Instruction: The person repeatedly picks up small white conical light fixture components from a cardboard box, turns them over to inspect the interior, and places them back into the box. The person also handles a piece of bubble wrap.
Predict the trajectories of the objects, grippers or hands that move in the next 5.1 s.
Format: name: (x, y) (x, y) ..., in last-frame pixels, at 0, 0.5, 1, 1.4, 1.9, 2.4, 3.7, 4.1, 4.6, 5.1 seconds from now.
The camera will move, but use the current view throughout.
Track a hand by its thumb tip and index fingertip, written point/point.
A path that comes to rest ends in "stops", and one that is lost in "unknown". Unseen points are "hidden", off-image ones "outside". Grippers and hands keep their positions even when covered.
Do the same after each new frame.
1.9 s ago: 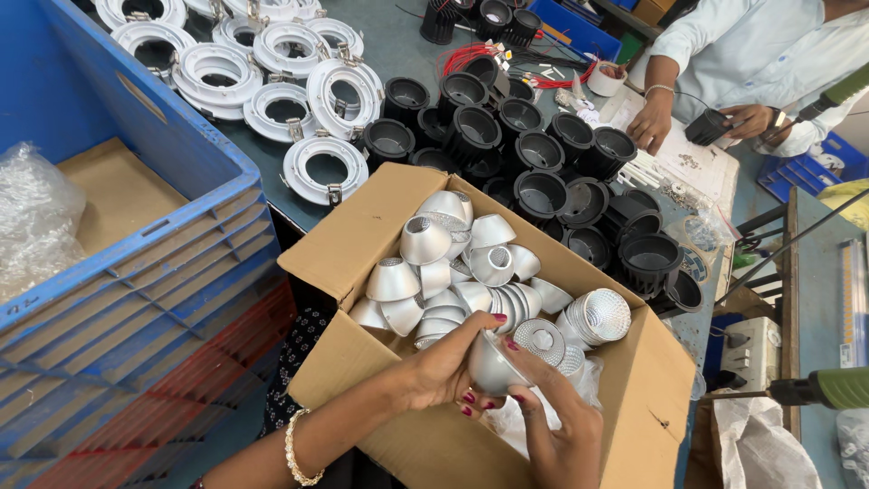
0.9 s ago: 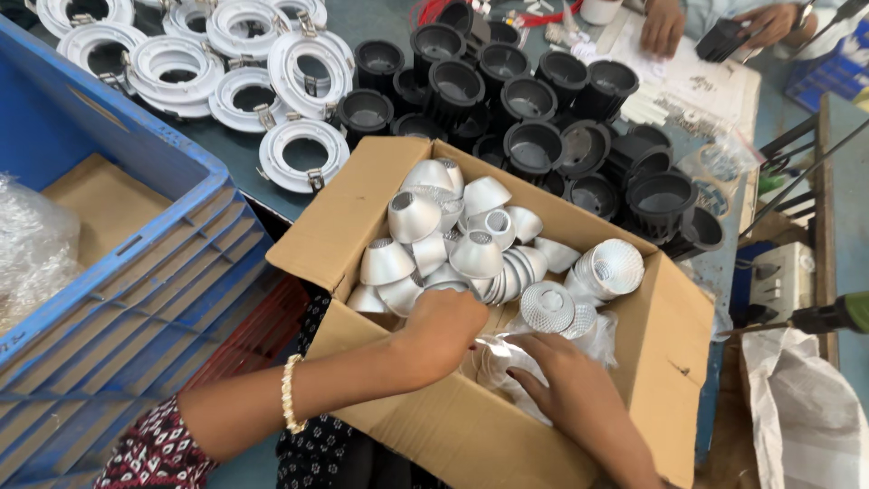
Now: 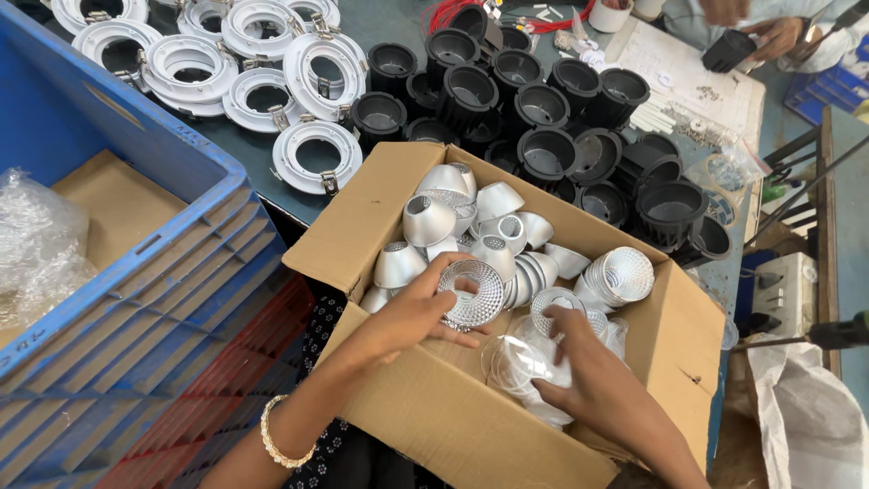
silver conical reflector: (470, 292) (533, 341) (537, 340) (539, 348) (540, 354) (528, 357) (497, 333) (486, 251) (506, 234) (479, 227)
clear round lens: (523, 364) (537, 340) (541, 342) (547, 352) (546, 358) (537, 359) hidden (482, 258) hidden hidden
left hand: (452, 298)/(473, 262) (507, 324)/(537, 301) (512, 338)/(536, 301) (517, 368)/(539, 312) (523, 372)/(541, 318) (517, 381)/(538, 300) (473, 291)/(523, 312) (489, 260)/(489, 217) (498, 263)/(514, 247) (472, 316)/(480, 310)
right hand: (537, 387)/(544, 312) (523, 386)/(529, 317) (522, 383)/(568, 301) (520, 396)/(558, 306) (524, 404)/(559, 311) (528, 402)/(546, 313) (488, 364)/(508, 316) (558, 356)/(578, 314) (539, 360)/(544, 333) (535, 362)/(541, 339)

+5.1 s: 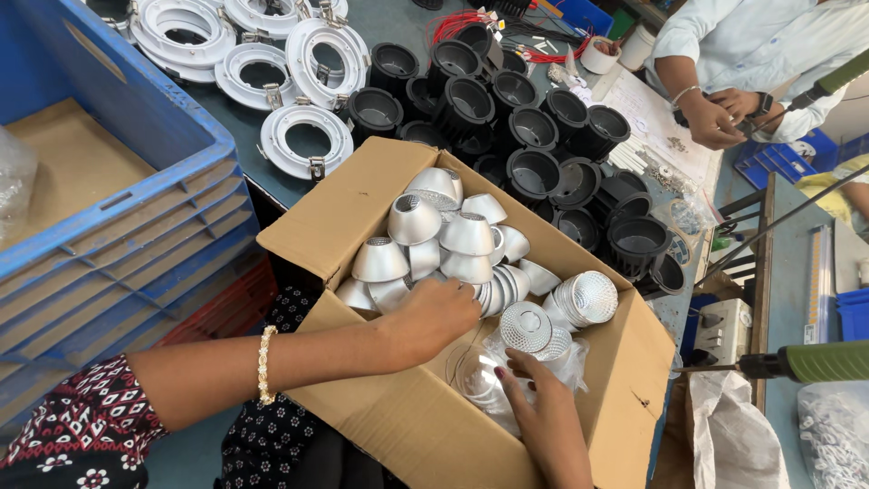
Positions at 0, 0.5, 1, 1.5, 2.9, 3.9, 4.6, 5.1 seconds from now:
silver conical reflector: (436, 331) (442, 333) (443, 358) (484, 333) (508, 354) (505, 352) (502, 343) (487, 355)
clear round lens: (478, 376) (472, 371) (488, 373) (507, 375) (514, 358) (516, 360) (517, 354) (504, 356)
left hand: (447, 322)/(455, 316) (447, 313)/(454, 310) (448, 352)/(459, 336) (476, 315)/(471, 293) (480, 321)/(504, 315) (497, 365)/(511, 322) (501, 362)/(509, 323) (490, 373)/(524, 320)
right hand: (503, 373)/(510, 351) (475, 398)/(473, 345) (472, 402)/(469, 332) (488, 383)/(531, 322) (491, 398)/(513, 324) (499, 397)/(529, 318) (500, 398)/(524, 319) (495, 397)/(516, 314)

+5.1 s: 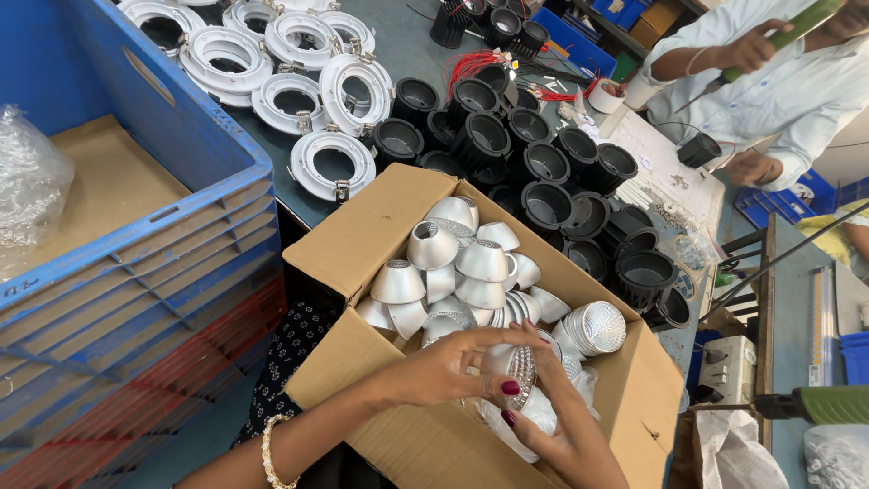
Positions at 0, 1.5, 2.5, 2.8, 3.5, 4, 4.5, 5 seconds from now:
silver conical reflector: (508, 375) (483, 357) (463, 288) (504, 197) (510, 196) (490, 201) stops
silver conical reflector: hidden hidden (448, 372) (448, 372) (448, 372) (454, 374) (471, 342) (464, 307)
clear round lens: (521, 378) hidden (472, 288) (517, 197) (501, 199) (493, 200) stops
left hand: (511, 393)/(542, 343) (480, 306)/(497, 315) (480, 298)/(482, 255) (527, 210)/(543, 188) (539, 221)/(546, 200) (452, 359)/(460, 354) (476, 310)/(453, 313) (468, 289)/(482, 295)
right hand: (510, 418)/(533, 337) (470, 392)/(496, 335) (498, 381)/(497, 365) (477, 384)/(477, 364) (523, 376)/(513, 365) (543, 371)/(533, 363) (496, 424)/(486, 364) (492, 426)/(488, 352)

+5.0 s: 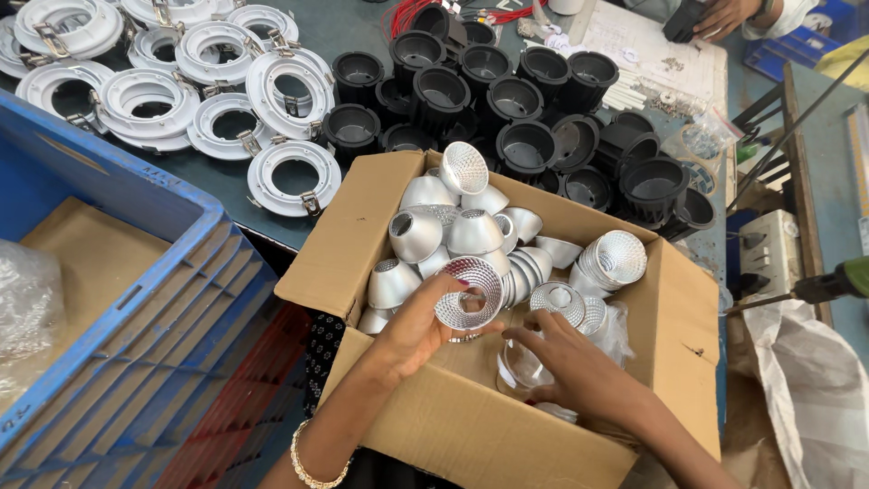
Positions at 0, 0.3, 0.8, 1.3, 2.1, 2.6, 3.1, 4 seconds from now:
silver conical reflector: (467, 293) (491, 313) (520, 356) (521, 354) (522, 349) (522, 352) (509, 339) (514, 351)
clear round lens: (525, 364) (572, 349) (538, 353) (538, 357) (543, 353) (542, 357) (521, 339) hidden
left hand: (462, 278)/(480, 278) (480, 286)/(502, 281) (508, 368)/(529, 321) (512, 380)/(537, 322) (535, 389)/(535, 319) (536, 392)/(538, 322) (489, 317)/(511, 302) (500, 314)/(518, 324)
right hand: (530, 402)/(506, 329) (553, 392)/(573, 308) (516, 388)/(563, 308) (528, 392)/(560, 313) (532, 391)/(553, 321) (534, 396)/(552, 323) (494, 366)/(521, 314) (511, 376)/(529, 331)

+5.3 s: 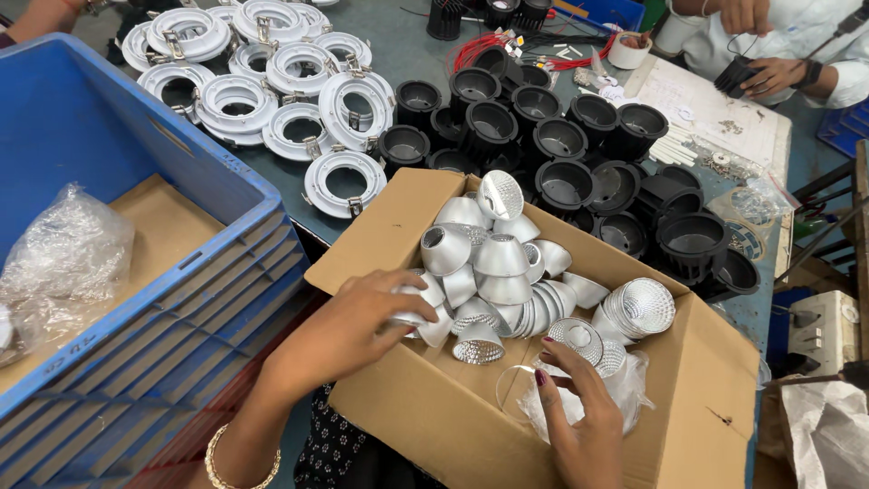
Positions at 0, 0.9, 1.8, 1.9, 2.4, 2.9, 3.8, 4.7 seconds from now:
silver conical reflector: (414, 302) (400, 324) stops
silver conical reflector: (477, 344) (469, 335) (483, 350) (501, 369) (524, 389) (515, 393) (524, 393) (534, 384)
clear round lens: (521, 391) (532, 393) (589, 372) (594, 389) (536, 394) (527, 397) (536, 400) (540, 380)
left hand: (414, 335)/(431, 320) (495, 357)/(497, 352) (464, 311)/(499, 311) (483, 327)/(519, 330) (506, 380)/(521, 349) (503, 397)/(521, 352) (523, 405)/(545, 361) (514, 352)/(523, 344)
right hand: (541, 375)/(548, 343) (533, 429)/(520, 366) (568, 420)/(590, 338) (574, 439)/(621, 367) (511, 420)/(573, 350) (515, 430)/(553, 349) (534, 442)/(558, 357) (518, 404)/(535, 356)

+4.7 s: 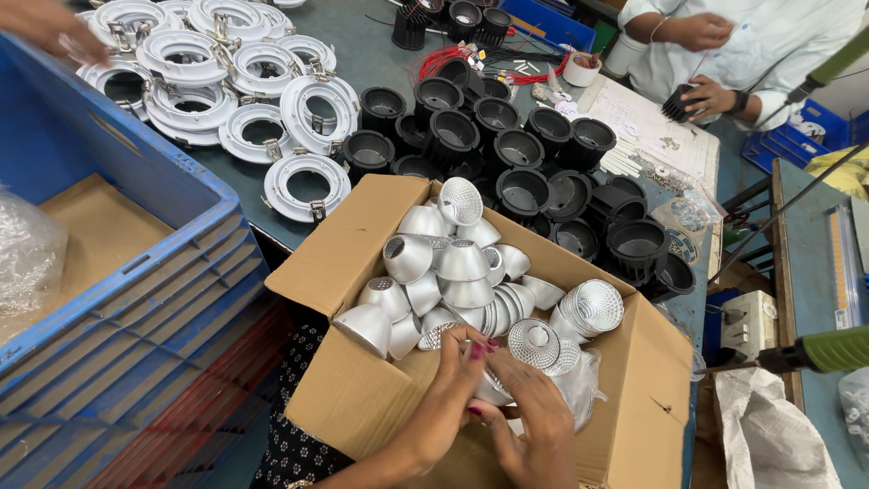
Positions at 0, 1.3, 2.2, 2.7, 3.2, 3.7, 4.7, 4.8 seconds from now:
silver conical reflector: (494, 380) (569, 300) (523, 264) stops
silver conical reflector: (532, 344) (532, 344) (535, 331) (492, 371) (480, 350) (481, 350) (472, 362) (471, 364)
silver conical reflector: (563, 356) (563, 356) (563, 356) (563, 356) (553, 351) (484, 353) (475, 364) (474, 366)
clear round lens: (500, 376) (586, 300) (528, 259) stops
clear bubble wrap: (568, 393) (568, 393) (568, 393) (568, 393) (568, 393) (568, 393) (527, 375) (526, 377)
left hand: (475, 351)/(484, 343) (493, 362)/(486, 343) (495, 358)/(476, 346) (484, 343)/(474, 308) (482, 346)/(474, 312) (479, 341)/(470, 307) (472, 338)/(463, 306) (470, 340)/(463, 308)
right hand: (479, 402)/(495, 355) (566, 320)/(573, 299) (538, 350)/(533, 324) (513, 382)/(505, 354) (563, 381)/(562, 373) (504, 384)/(499, 367) (529, 424)/(531, 367) (537, 432)/(533, 378)

